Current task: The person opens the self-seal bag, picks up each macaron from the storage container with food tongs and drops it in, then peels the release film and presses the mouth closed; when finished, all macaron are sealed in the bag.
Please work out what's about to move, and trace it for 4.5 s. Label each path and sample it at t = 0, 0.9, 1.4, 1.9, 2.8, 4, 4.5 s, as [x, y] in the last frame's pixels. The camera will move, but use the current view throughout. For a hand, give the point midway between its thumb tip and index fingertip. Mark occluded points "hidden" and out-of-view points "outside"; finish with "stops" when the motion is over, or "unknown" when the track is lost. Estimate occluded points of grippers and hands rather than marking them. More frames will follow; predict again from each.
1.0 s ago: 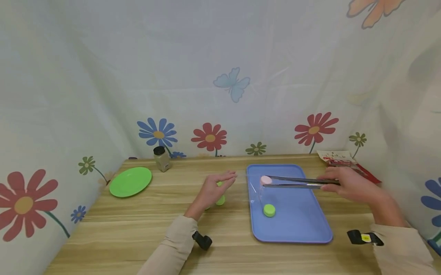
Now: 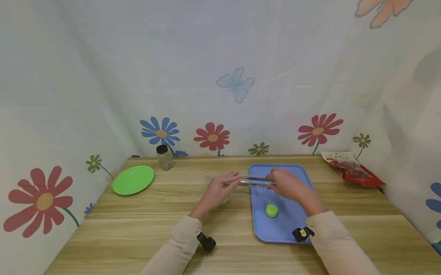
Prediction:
metal food tongs: [254, 181] [280, 182] [315, 200] [308, 208] [310, 205] [254, 188] [251, 190]
green macaron: [272, 210] [272, 210] [272, 210] [272, 210] [274, 208] [231, 189] hidden
right hand: [261, 183] [289, 185] [323, 200] [317, 206] [318, 202] [264, 187] [261, 188]

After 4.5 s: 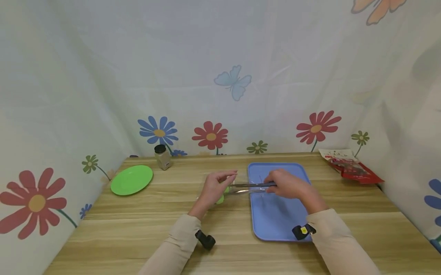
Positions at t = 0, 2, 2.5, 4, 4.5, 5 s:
metal food tongs: [249, 188] hidden [338, 200] stops
clear self-seal bag: [233, 192] [234, 191] [232, 193] [215, 239] [217, 229] [215, 227]
pink macaron: hidden hidden hidden [199, 237] [199, 227] [198, 225]
green macaron: hidden [226, 191] [226, 191] [213, 241] [215, 231] [213, 226]

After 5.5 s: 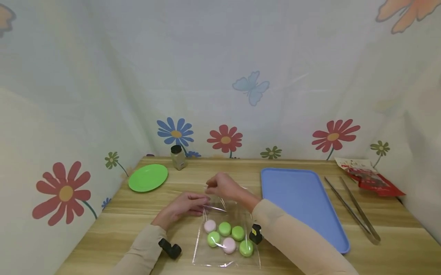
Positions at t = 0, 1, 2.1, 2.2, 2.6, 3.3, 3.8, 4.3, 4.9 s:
thin clear release film strip: [220, 191] [208, 193] [298, 143] [295, 153] [283, 188] [282, 184] [284, 181] [289, 186] [289, 186]
right hand: [203, 186] [198, 190] [294, 134] unknown

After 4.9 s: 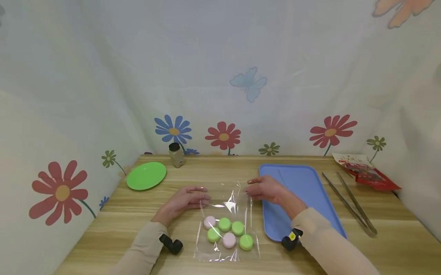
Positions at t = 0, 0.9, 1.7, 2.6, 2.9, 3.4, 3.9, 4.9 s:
right hand: [243, 183] [245, 184] [245, 185] [244, 187] [244, 188] [245, 187] [247, 188] [247, 192]

